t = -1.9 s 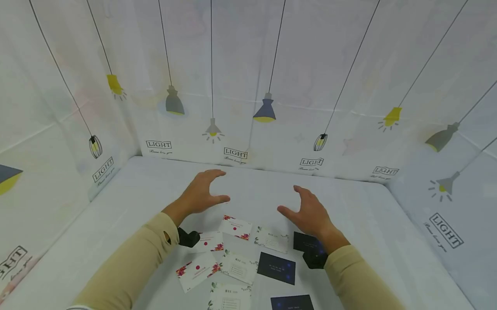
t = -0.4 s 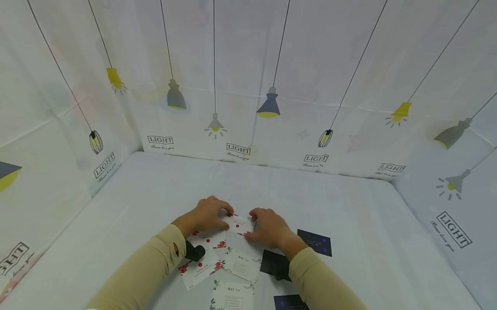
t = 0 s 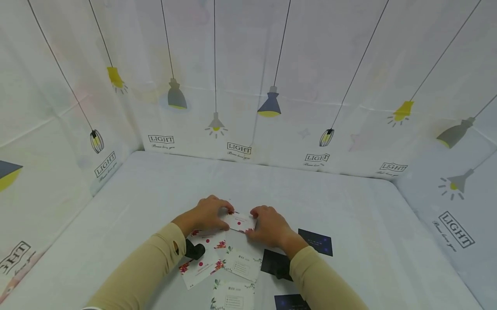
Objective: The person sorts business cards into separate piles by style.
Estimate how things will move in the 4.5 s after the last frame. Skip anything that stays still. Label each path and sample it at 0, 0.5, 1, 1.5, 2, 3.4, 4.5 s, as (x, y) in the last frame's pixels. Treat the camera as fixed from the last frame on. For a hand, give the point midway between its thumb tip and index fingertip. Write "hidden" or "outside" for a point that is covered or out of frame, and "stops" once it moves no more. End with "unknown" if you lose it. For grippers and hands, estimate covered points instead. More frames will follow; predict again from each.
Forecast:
white business card with red flowers: (239, 222) (238, 213) (236, 202) (232, 198) (226, 197) (224, 193) (224, 192)
left hand: (238, 219) (236, 212) (234, 200) (230, 196) (224, 194) (222, 191) (221, 188)
right hand: (254, 221) (254, 212) (252, 202) (247, 197) (242, 195) stops

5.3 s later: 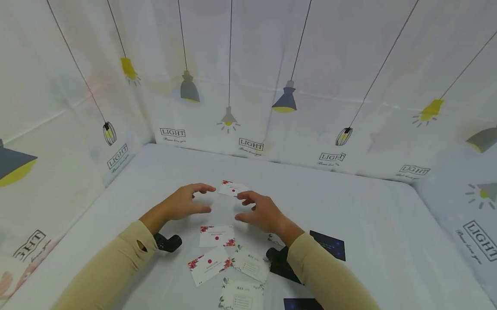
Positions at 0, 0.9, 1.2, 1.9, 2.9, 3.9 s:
white business card with red flowers: (217, 236) (217, 235) (218, 233) (220, 227) (230, 201) (233, 190)
left hand: (220, 199) (216, 230) (215, 229) (215, 224) (224, 198) (229, 188)
right hand: (243, 205) (235, 231) (236, 229) (238, 226) (249, 202) (253, 190)

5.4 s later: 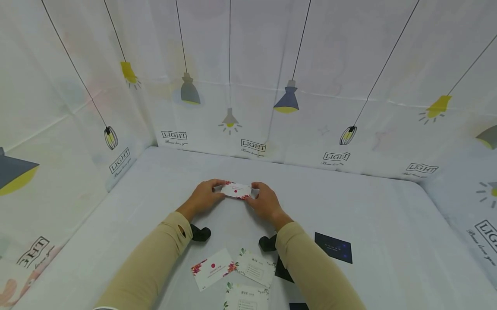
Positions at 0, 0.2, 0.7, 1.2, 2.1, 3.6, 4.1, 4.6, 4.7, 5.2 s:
white business card with red flowers: (214, 270) (214, 270) (214, 270) (214, 270) (214, 270) (213, 262) (214, 259) (216, 252) stops
left hand: (232, 188) (232, 188) (232, 189) (232, 189) (228, 191) (221, 255) (221, 253) (219, 247) stops
right hand: (255, 191) (255, 191) (255, 191) (255, 190) (244, 201) (233, 239) stops

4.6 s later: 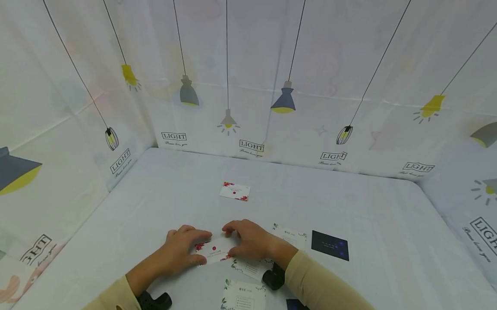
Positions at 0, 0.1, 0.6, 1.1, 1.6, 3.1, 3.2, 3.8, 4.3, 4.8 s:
white business card with red flowers: (214, 251) (215, 249) (215, 248) (216, 248) (217, 245) (225, 212) (227, 208) (231, 197) (234, 193) (234, 191)
left hand: (217, 245) (217, 244) (216, 246) (214, 245) (214, 244) (223, 209) (224, 206) (228, 194) (229, 189) (230, 187)
right hand: (232, 239) (232, 239) (232, 240) (231, 240) (232, 237) (244, 210) (245, 208) (249, 198) (251, 194) (251, 193)

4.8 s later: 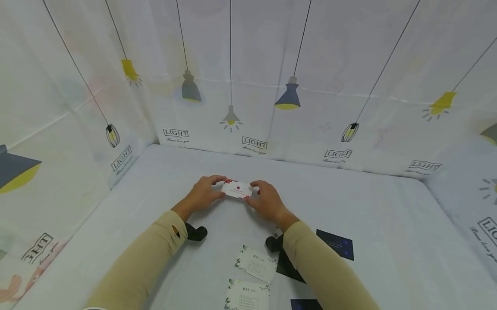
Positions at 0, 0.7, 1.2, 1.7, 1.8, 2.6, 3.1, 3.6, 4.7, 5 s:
left hand: (233, 185) (233, 186) (233, 185) (233, 185) (233, 185) (237, 187) (246, 213) (249, 238) (251, 251) (250, 251)
right hand: (255, 191) (254, 190) (254, 189) (255, 189) (255, 188) (254, 192) (262, 215) (264, 238) (265, 251) (265, 252)

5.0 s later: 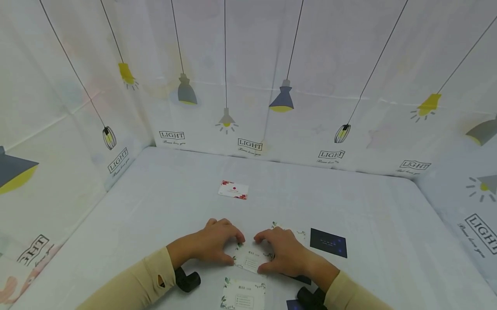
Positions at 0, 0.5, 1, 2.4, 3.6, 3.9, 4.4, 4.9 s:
white business card with green leaves: (252, 257) (252, 254) (252, 247) (259, 221) (267, 201) (265, 198) stops
left hand: (246, 250) (245, 248) (244, 241) (251, 217) (261, 197) (260, 194) stops
right hand: (260, 251) (261, 251) (264, 245) (277, 218) (284, 199) (283, 196) stops

